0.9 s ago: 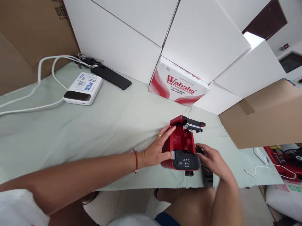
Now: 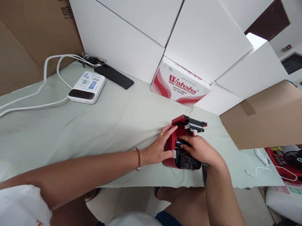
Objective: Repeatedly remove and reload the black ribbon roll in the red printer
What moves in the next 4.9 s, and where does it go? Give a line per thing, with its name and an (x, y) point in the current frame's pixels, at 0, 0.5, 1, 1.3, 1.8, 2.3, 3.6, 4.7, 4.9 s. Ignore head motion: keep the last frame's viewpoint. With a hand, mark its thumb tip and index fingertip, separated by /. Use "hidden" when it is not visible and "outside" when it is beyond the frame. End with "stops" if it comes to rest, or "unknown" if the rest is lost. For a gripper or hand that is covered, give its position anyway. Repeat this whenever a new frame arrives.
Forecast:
red printer with black hinged lid: (180, 146) (182, 146) (182, 146) (182, 146) (184, 144) (187, 145) (181, 145) stops
black ribbon roll with white core: (184, 146) (184, 136) (184, 136) (186, 142) (185, 149) (190, 162) (185, 145) (183, 139) (184, 138)
left hand: (174, 155)/(177, 127) (174, 155)/(177, 125) (174, 154)/(177, 127) (174, 152)/(176, 125) (181, 126)/(185, 112) (177, 155)/(186, 150) (175, 153)/(172, 123) (173, 152)/(169, 133) (173, 152)/(169, 133)
right hand: (182, 146)/(175, 140) (206, 129)/(200, 124) (189, 139)/(197, 129) (199, 143)/(194, 142) (196, 170)/(192, 167) (194, 174)/(190, 169) (189, 141)/(185, 140) (185, 142)/(180, 135) (186, 141)/(183, 135)

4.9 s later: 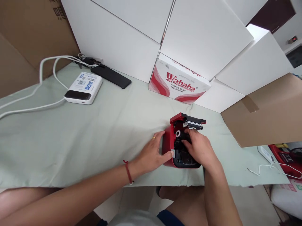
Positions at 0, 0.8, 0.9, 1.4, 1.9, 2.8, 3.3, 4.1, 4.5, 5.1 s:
black ribbon roll with white core: (205, 151) (206, 151) (206, 152) (225, 172) (183, 148) (187, 162) stops
black ribbon roll with white core: (182, 136) (189, 183) stops
left hand: (171, 151)/(167, 132) (171, 151)/(167, 133) (172, 151)/(168, 133) (171, 150)/(168, 134) (172, 151)/(167, 134) (171, 151)/(162, 126) (172, 151)/(175, 134) (173, 152)/(179, 140) (167, 148)/(167, 127) (168, 149)/(165, 123)
right hand: (185, 140)/(182, 133) (204, 152)/(203, 146) (202, 152)/(201, 145) (225, 177)/(218, 164) (180, 143)/(174, 143) (201, 146)/(195, 141) (195, 147)/(192, 150) (200, 133)/(198, 132) (185, 135)/(193, 145) (186, 168)/(176, 162)

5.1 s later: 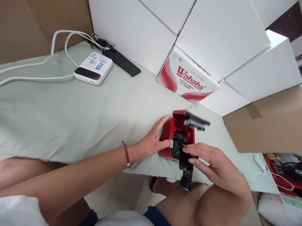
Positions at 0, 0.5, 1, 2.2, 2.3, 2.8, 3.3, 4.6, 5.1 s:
black ribbon roll with white core: (180, 138) (183, 138) (211, 148) (202, 168) stops
black ribbon roll with white core: (186, 180) (186, 180) (186, 180) (182, 136) (181, 138) (183, 142) (183, 141) (188, 155) (188, 155)
left hand: (172, 141)/(170, 116) (171, 141)/(171, 121) (170, 141)/(171, 122) (170, 141)/(171, 124) (170, 142)/(171, 124) (171, 143)/(172, 125) (169, 163)/(186, 158) (165, 152)/(178, 136) (173, 143)/(171, 121)
right hand: (190, 161)/(180, 154) (183, 136)/(177, 130) (213, 150)/(209, 146) (187, 137)/(178, 129) (186, 139)/(176, 133) (193, 146)/(180, 145) (217, 129)/(212, 120) (195, 142)/(190, 140) (190, 162)/(178, 152)

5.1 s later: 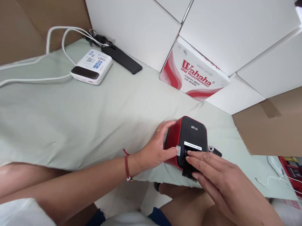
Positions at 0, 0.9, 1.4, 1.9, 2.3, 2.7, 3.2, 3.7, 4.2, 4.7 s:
black ribbon roll with white core: (215, 152) (215, 152) (215, 152) (215, 152) (215, 157) (201, 148) (190, 149) (201, 167) stops
black ribbon roll with white core: (190, 167) (191, 143) (226, 144) (193, 176) stops
left hand: (178, 148)/(176, 123) (177, 149)/(178, 126) (177, 149)/(176, 128) (177, 148)/(176, 128) (176, 148)/(177, 128) (177, 148)/(176, 128) (175, 148)/(175, 129) (169, 174)/(189, 169) (172, 173)/(189, 171) (176, 152)/(184, 132)
right hand: (198, 172)/(184, 159) (190, 140)/(183, 135) (226, 151)/(223, 141) (214, 151)/(210, 145) (217, 159)/(212, 156) (204, 149)/(194, 140) (188, 142)/(178, 136) (221, 129)/(225, 111) (206, 150)/(198, 143) (204, 148)/(196, 145)

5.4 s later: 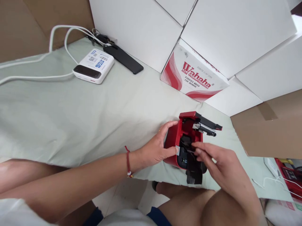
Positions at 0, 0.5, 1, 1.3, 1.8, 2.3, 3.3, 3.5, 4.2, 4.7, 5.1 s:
black ribbon roll with white core: (188, 144) (190, 146) (217, 150) (210, 154) stops
black ribbon roll with white core: (192, 175) (192, 175) (192, 175) (192, 175) (238, 187) (189, 143) (193, 170) (196, 167) stops
left hand: (179, 150)/(178, 123) (178, 149)/(177, 129) (178, 150)/(176, 131) (178, 149)/(176, 130) (178, 149)/(176, 131) (175, 148)/(174, 133) (174, 176)/(192, 182) (176, 178)/(195, 181) (179, 149)/(183, 133) (180, 149)/(177, 125) (177, 149)/(178, 126)
right hand: (199, 147)/(190, 144) (190, 141)/(184, 135) (222, 153)/(219, 149) (212, 148)/(210, 145) (239, 189)/(225, 175) (191, 144)/(182, 134) (207, 149)/(199, 141) (205, 152)/(196, 145) (204, 153)/(195, 146) (202, 171)/(189, 164) (203, 169)/(190, 162)

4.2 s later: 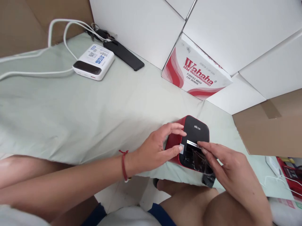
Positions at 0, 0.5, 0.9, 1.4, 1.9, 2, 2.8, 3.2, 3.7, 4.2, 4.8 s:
black ribbon roll with white core: (209, 180) (209, 180) (209, 180) (209, 180) (209, 180) (209, 180) (213, 155) (211, 146) (192, 147) (204, 164) (204, 164)
black ribbon roll with white core: (200, 162) (200, 162) (200, 162) (193, 142) (226, 147) (226, 145) (193, 177) stops
left hand: (182, 147)/(185, 130) (182, 147)/(179, 123) (179, 147)/(180, 123) (181, 148)/(178, 129) (179, 147)/(177, 131) (180, 148)/(176, 132) (179, 146)/(176, 132) (178, 146)/(176, 132) (177, 148)/(177, 134) (173, 168)/(192, 167) (169, 158)/(194, 147)
right hand: (207, 151)/(197, 144) (204, 169)/(191, 162) (205, 167)/(192, 160) (192, 138)/(187, 133) (228, 153)/(224, 143) (229, 151)/(227, 144) (214, 157)/(210, 153) (212, 151)/(205, 142) (189, 141)/(180, 135) (223, 129)/(227, 112) (207, 151)/(198, 146)

